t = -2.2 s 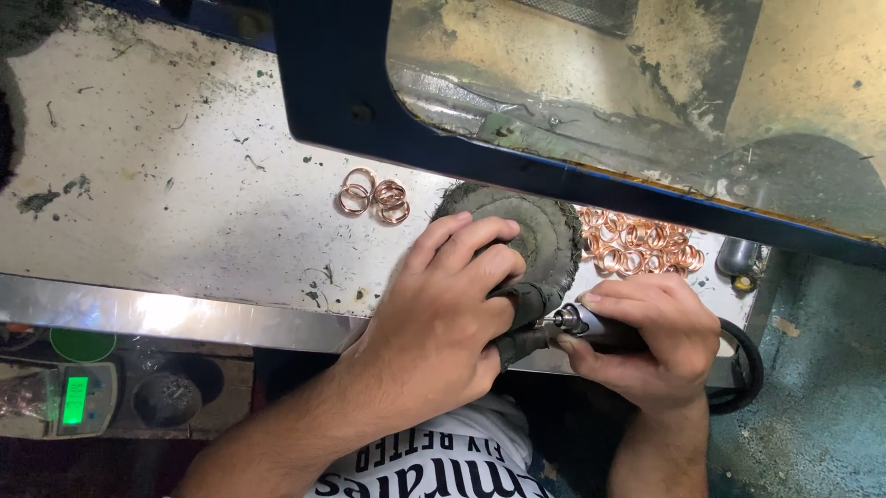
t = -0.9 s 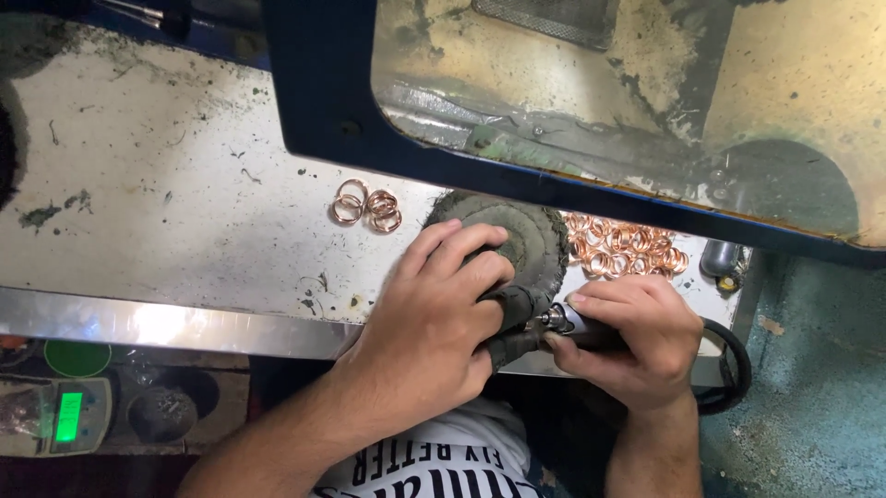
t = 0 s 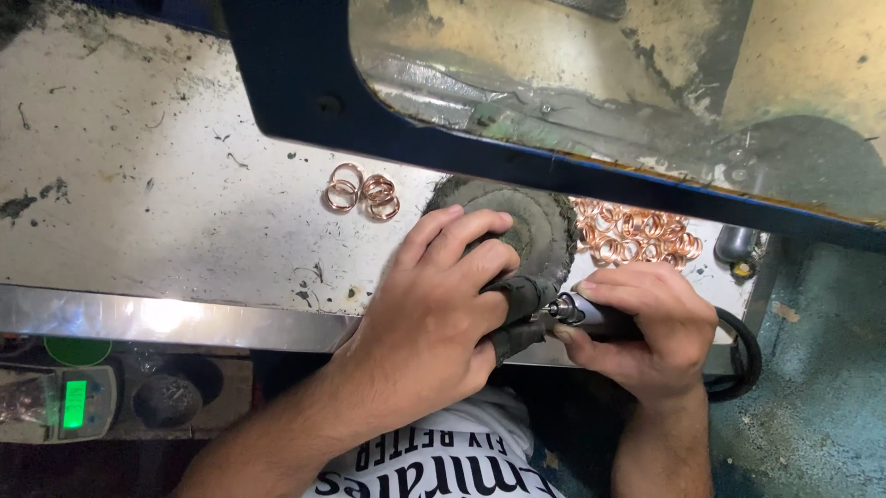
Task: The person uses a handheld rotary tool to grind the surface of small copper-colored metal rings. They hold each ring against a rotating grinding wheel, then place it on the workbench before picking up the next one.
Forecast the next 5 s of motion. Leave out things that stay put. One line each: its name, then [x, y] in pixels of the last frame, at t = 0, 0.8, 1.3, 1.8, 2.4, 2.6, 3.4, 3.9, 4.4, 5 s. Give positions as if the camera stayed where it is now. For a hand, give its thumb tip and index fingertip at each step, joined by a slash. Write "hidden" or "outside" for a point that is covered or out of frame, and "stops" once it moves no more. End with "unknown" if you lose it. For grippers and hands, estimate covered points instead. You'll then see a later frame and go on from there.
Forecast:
handheld rotary tool: [598, 318] [600, 320] [602, 318] [603, 319] [604, 318] [602, 320] [602, 316] [605, 322] [664, 319] [663, 302]
right hand: [555, 329]/[584, 289] [555, 330]/[587, 293] [552, 323]/[588, 290] [556, 323]/[588, 289] [555, 325]/[588, 291] [556, 328]/[587, 291] [554, 321]/[585, 290] [556, 327]/[586, 294] [603, 315]/[666, 294] [612, 294]/[667, 278]

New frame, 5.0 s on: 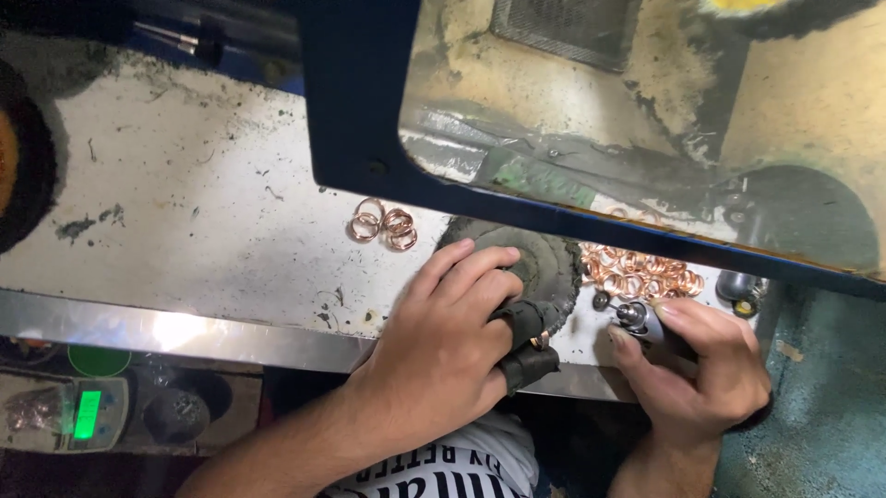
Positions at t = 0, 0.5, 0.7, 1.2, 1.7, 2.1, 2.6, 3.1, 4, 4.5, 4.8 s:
handheld rotary tool: [662, 336] [656, 332] [656, 332] [653, 331] [652, 330] [651, 330] [653, 331] [653, 331] [700, 348] [704, 320] [699, 316]
copper-colored ring: [541, 340] [540, 339] [541, 340] [544, 339] [545, 340] [543, 341] [542, 341] [413, 251] [369, 241] stops
left hand: [490, 358]/[488, 355] [489, 357]/[486, 352] [490, 353]/[486, 353] [495, 357]/[482, 357] [488, 347]/[479, 352] [496, 354]/[485, 352] [496, 366]/[481, 357] [427, 270]/[407, 229] [377, 325]/[365, 266] [390, 346]/[376, 291] [394, 346]/[381, 301]
right hand: [613, 327]/[666, 313] [610, 327]/[661, 312] [610, 325]/[659, 313] [609, 327]/[657, 315] [609, 328]/[658, 314] [608, 329]/[657, 315] [609, 326]/[658, 314] [612, 320]/[662, 308] [657, 337]/[714, 325] [650, 296]/[694, 279] [648, 300]/[692, 274]

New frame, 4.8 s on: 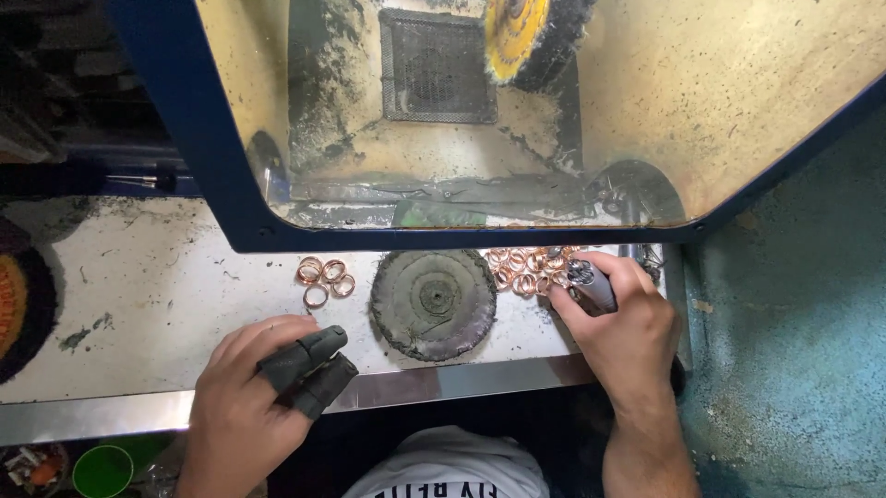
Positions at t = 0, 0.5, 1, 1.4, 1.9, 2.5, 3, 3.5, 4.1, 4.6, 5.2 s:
handheld rotary tool: [595, 289] [525, 310] [556, 303] [546, 308] [530, 300] [536, 296] [537, 296] [532, 262] [547, 270] [545, 335] [524, 335]
copper-colored ring: [545, 285] [467, 337] [471, 337] [472, 341] [473, 338] [465, 339] [469, 339] [472, 336] [473, 339] [462, 343] [464, 342]
left hand: [346, 372]/[325, 335] [434, 386]/[418, 317] [465, 348]/[442, 343] [445, 365]/[439, 345] [444, 360]/[441, 342] [448, 355]/[436, 347] [439, 367]/[435, 350] [439, 361]/[434, 353] [434, 365]/[437, 353] [427, 362]/[440, 344] [424, 363]/[427, 352]
right hand: [556, 288]/[579, 257] [476, 329]/[513, 275] [500, 323]/[539, 268] [484, 340]/[525, 276] [480, 332]/[511, 262] [473, 331]/[521, 254] [493, 325]/[545, 272] [504, 257]/[539, 232] [516, 281]/[557, 251] [501, 349]/[535, 313] [490, 347]/[508, 314]

